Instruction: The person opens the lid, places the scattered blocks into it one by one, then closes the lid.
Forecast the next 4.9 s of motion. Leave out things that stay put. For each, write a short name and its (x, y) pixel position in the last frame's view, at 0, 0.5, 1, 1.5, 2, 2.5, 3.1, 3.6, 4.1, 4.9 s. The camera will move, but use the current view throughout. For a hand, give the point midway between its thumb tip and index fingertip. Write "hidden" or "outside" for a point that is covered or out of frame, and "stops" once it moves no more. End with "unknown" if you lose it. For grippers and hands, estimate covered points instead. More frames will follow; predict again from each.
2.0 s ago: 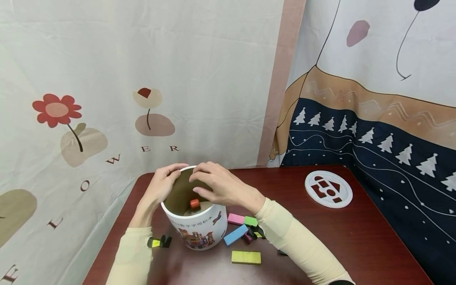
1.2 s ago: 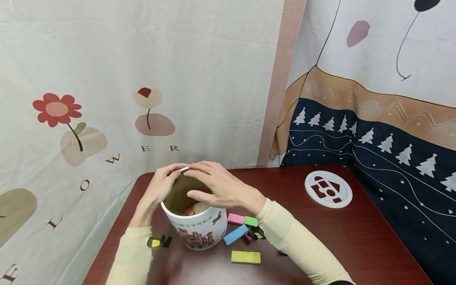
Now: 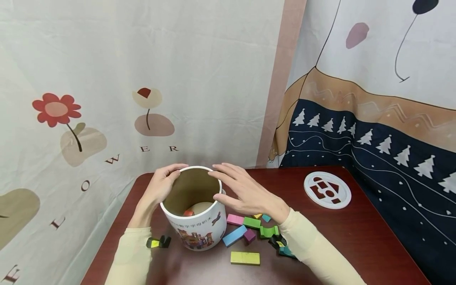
teal arch block: (286, 251) (286, 251) (286, 251) (286, 251) (286, 251) (289, 249) (289, 249) (290, 248) (288, 229) (251, 195)
right hand: (206, 188) (229, 191) (252, 207) (270, 232) (276, 246) (278, 253) (280, 253) (281, 251) (278, 233) (243, 199)

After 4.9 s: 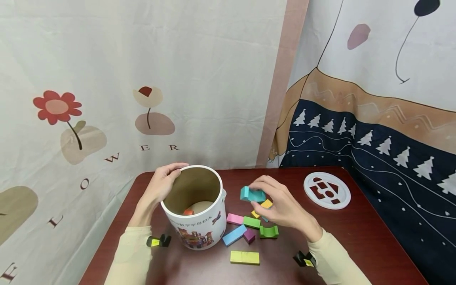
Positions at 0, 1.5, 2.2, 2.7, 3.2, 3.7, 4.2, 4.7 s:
teal arch block: (253, 195) (200, 207) hidden hidden hidden hidden hidden hidden
right hand: (244, 198) (187, 185) (182, 186) (194, 189) (224, 198) (248, 217) (258, 232) (259, 233)

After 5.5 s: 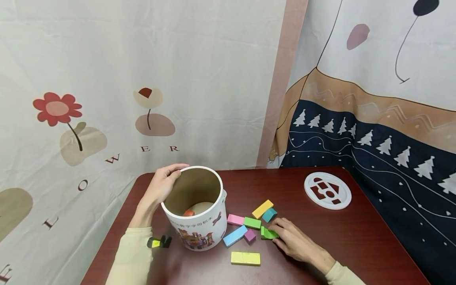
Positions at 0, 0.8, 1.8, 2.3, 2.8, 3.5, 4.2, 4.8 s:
green arch block: (269, 233) (269, 216) (248, 187) (225, 183) (209, 181) (193, 183) (191, 197) (204, 206)
right hand: (263, 236) (263, 222) (243, 193) (220, 188) (204, 185) (189, 185) (186, 186) (178, 187)

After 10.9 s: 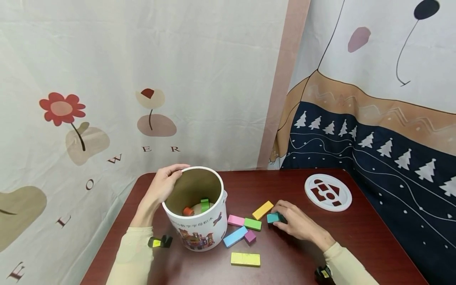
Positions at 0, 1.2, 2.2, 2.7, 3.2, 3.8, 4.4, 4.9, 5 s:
teal half-round block: (273, 218) (250, 193) (215, 178) (198, 179) (190, 181) (188, 213) stops
right hand: (266, 221) (242, 198) (207, 182) (191, 181) (182, 183) (179, 183) (176, 183) unknown

